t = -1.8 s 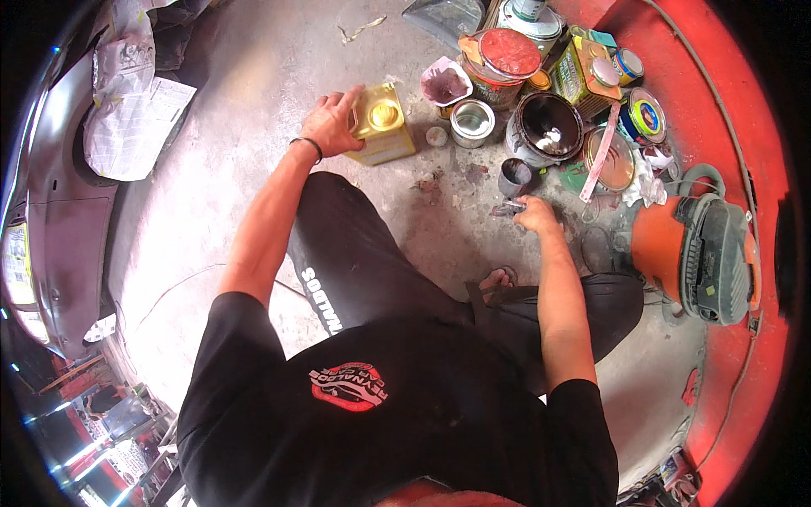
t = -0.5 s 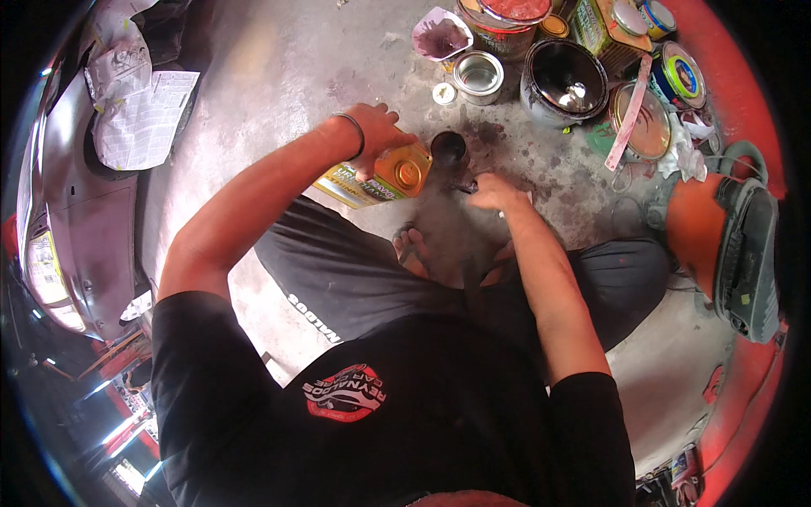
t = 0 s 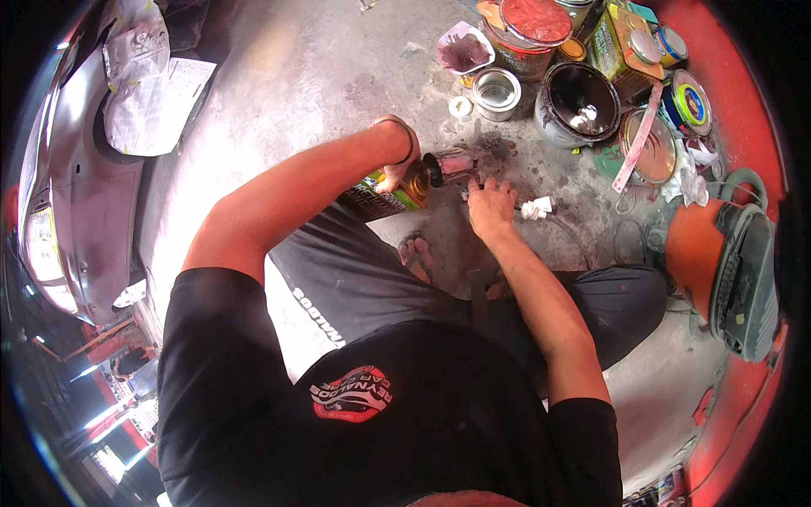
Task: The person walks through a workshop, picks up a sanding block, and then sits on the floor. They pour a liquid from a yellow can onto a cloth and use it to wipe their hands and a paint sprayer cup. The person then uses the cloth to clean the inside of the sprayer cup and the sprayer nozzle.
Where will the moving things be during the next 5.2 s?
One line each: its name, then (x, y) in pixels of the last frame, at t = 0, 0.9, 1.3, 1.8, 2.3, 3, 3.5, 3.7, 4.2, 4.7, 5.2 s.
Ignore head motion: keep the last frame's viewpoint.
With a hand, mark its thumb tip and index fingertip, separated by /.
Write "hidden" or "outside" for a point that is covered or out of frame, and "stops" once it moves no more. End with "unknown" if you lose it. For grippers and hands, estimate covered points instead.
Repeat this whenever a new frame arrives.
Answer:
yellow metal solvent can: (384, 194) (386, 198) (386, 176) (375, 76) (361, 74) stops
paint spray gun with metal cup: (466, 170) (444, 183) (453, 171) (474, 124) (627, 70) (485, 67) (394, 122) (376, 124) (443, 61) (454, 116) (464, 121)
white cleaning cloth: (686, 176) (686, 176) (686, 176) (686, 176) (686, 176) (686, 176) (679, 175) (681, 166) hidden (449, 153) (472, 190)
left hand: (372, 189)/(402, 164) (368, 200)/(399, 170) (356, 189)/(405, 144) (359, 100)/(349, 46) (432, 139)/(418, 100) (462, 78)/(497, 89) (393, 132)/(421, 132) (376, 131)/(404, 132) (431, 78)/(440, 83) (456, 133)/(450, 123) (460, 133)/(452, 128)
right hand: (477, 199)/(475, 183) (461, 209)/(463, 209) (474, 204)/(469, 192) (481, 171)/(475, 138) (570, 92)/(579, 83) (514, 183)/(524, 116) (682, 185)/(680, 184) (696, 184)/(692, 177) unknown

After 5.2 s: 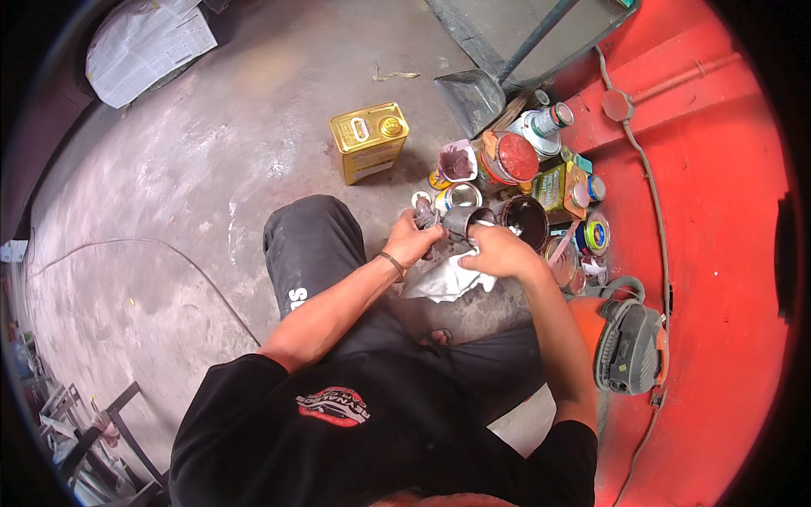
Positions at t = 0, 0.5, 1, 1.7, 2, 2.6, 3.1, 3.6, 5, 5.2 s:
paint spray gun with metal cup: (449, 221) (436, 202) (448, 206) (447, 216) (458, 235) (447, 215) (434, 190) (430, 174) (448, 194) (457, 189)
white cleaning cloth: (450, 275) (482, 198) (466, 241) (470, 259) (488, 270) (483, 220) (457, 243) (442, 230) (444, 242) (459, 239)
left hand: (445, 229)/(434, 222) (439, 213)/(429, 212) (448, 215)/(437, 217) (444, 221)/(433, 217) (451, 233)/(442, 235) (444, 225)/(438, 225) (428, 202)/(422, 200) (409, 177)/(422, 192) (445, 223)/(415, 196) (445, 221)/(426, 201)
right hand: (465, 261)/(465, 233) (487, 226)/(479, 211) (489, 210)/(498, 193) (479, 230)/(482, 228) (485, 231)/(496, 218) (479, 252)/(478, 219) (474, 209)/(471, 190) (454, 180)/(470, 165) (461, 214)/(459, 204) (481, 208)/(487, 200)

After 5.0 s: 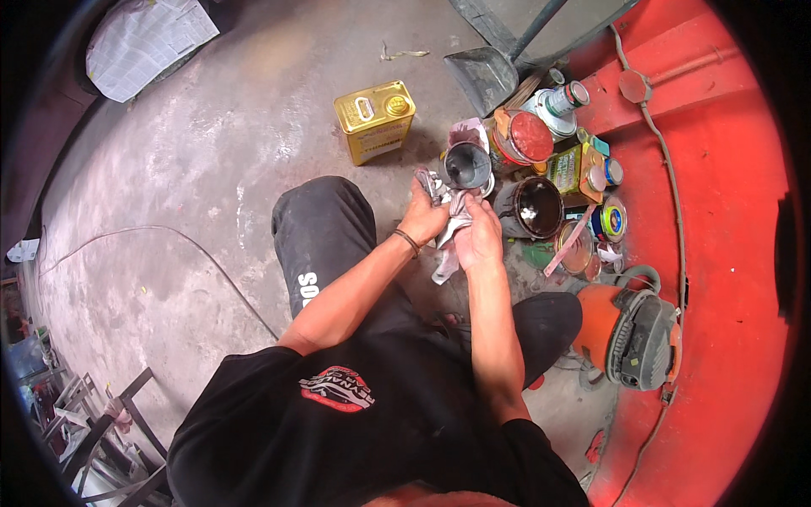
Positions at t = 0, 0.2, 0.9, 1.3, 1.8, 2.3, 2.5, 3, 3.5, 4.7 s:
paint spray gun with metal cup: (456, 172) (466, 167) (466, 184) (455, 190) (475, 186) (461, 151) (462, 157) (447, 168) (453, 199) (447, 182)
white cleaning cloth: (452, 222) (467, 220) (488, 214) (477, 172) (512, 154) (472, 209) (465, 201) (443, 203) (431, 248) (470, 183)
left hand: (454, 202)/(423, 175) (454, 200)/(434, 179) (469, 211)/(424, 181) (472, 205)/(459, 202) (477, 200)/(471, 198) (454, 178)/(453, 183) (443, 183)/(446, 186) (427, 190)/(432, 179) (429, 226)/(428, 182) (423, 209)/(410, 169)
right hand: (469, 192)/(468, 183) (490, 187)/(496, 179) (498, 152)/(502, 162) (474, 191)/(473, 164) (509, 168)/(517, 142) (484, 192)/(489, 177) (503, 173)/(494, 158) (441, 194)/(439, 190) (436, 216)/(429, 204) (451, 191)/(460, 187)

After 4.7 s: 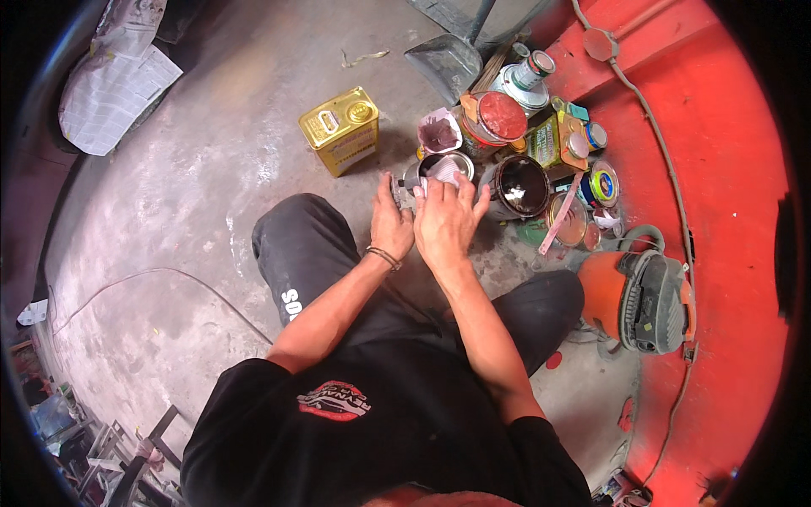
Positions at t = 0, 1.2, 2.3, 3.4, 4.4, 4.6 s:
paint spray gun with metal cup: (424, 177) (421, 195) (364, 275) (309, 245) (298, 251) (304, 258)
white cleaning cloth: (444, 175) (456, 175) (345, 238) (332, 261) (303, 240) (348, 261)
left hand: (405, 208)/(385, 172) (402, 219)/(402, 176) (356, 301)/(316, 279) (328, 268)/(300, 256) (327, 268)/(307, 256) (332, 274)/(326, 275)
right hand: (426, 187)/(435, 181) (472, 178)/(459, 160) (387, 226)/(355, 229) (316, 239)/(303, 213) (301, 242)/(293, 212) (299, 203)/(289, 208)

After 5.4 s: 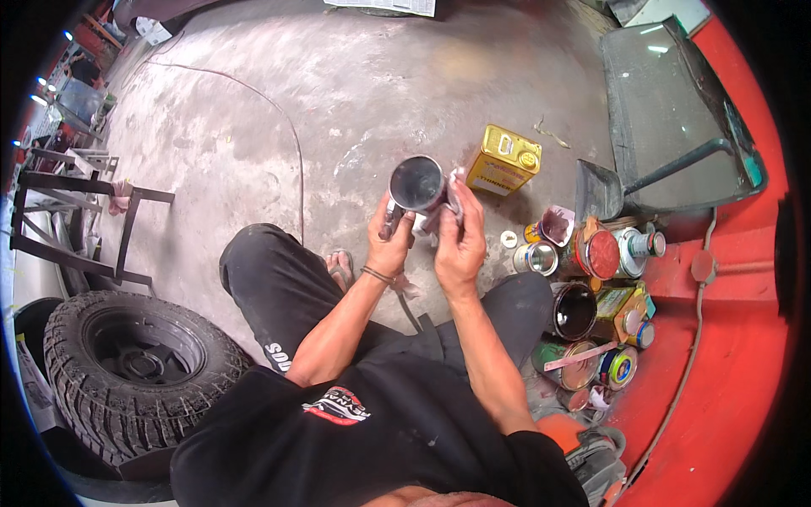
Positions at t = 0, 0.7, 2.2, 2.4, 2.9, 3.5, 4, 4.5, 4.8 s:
paint spray gun with metal cup: (413, 194) (418, 259) (465, 289) (483, 307) (477, 292) (440, 236) (431, 227) (432, 218) (429, 205)
white cleaning cloth: (444, 205) (470, 230) (472, 255) (491, 266) (479, 259) (451, 264) (469, 217) (464, 205) (463, 236)
left hand: (413, 213)/(406, 197) (408, 251)/(412, 221) (443, 289)/(460, 251) (452, 300)/(478, 267) (451, 291)/(468, 255) (432, 250)/(433, 227) (423, 255)/(431, 231) (430, 236)/(436, 229) (420, 217)/(427, 216)
right hand: (453, 209)/(457, 187) (478, 221)/(460, 212) (473, 232)/(471, 241) (483, 249)/(482, 260) (474, 242)/(473, 255) (473, 212)/(454, 215) (469, 208)/(454, 202) (471, 203)/(464, 192) (473, 222)/(470, 213)

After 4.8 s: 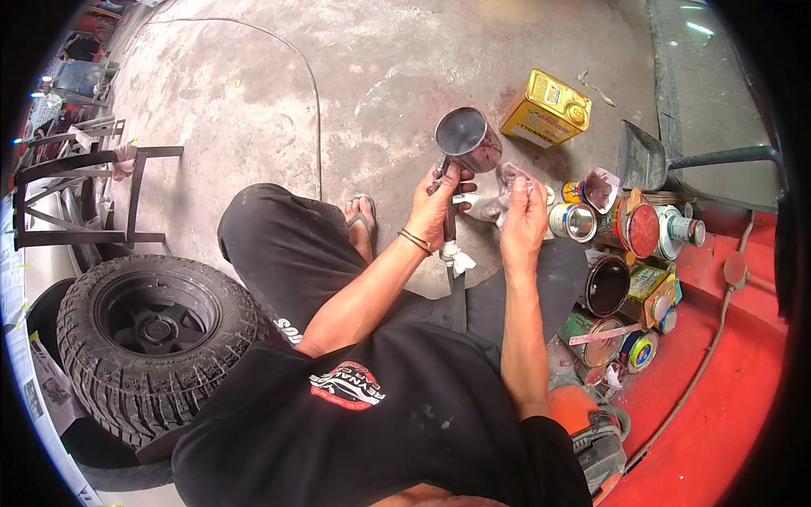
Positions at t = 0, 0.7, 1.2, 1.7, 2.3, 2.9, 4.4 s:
paint spray gun with metal cup: (463, 153) (473, 165) (484, 178) (480, 186) (450, 184) (411, 186) (409, 162)
white cleaning cloth: (502, 194) (510, 164) (502, 213) (489, 230) (504, 177) (532, 178) (498, 184)
left hand: (453, 167)/(460, 165) (458, 179)/(467, 172) (472, 194)/(482, 183) (465, 201)/(481, 195) (431, 184)/(463, 180) (404, 177)/(444, 161) (422, 191)/(423, 172)
right hand: (514, 179)/(510, 168) (532, 161)/(520, 144) (534, 176)/(515, 171) (512, 185)/(503, 174) (512, 160)/(503, 154) (548, 168)/(535, 154) (470, 165)/(464, 161)

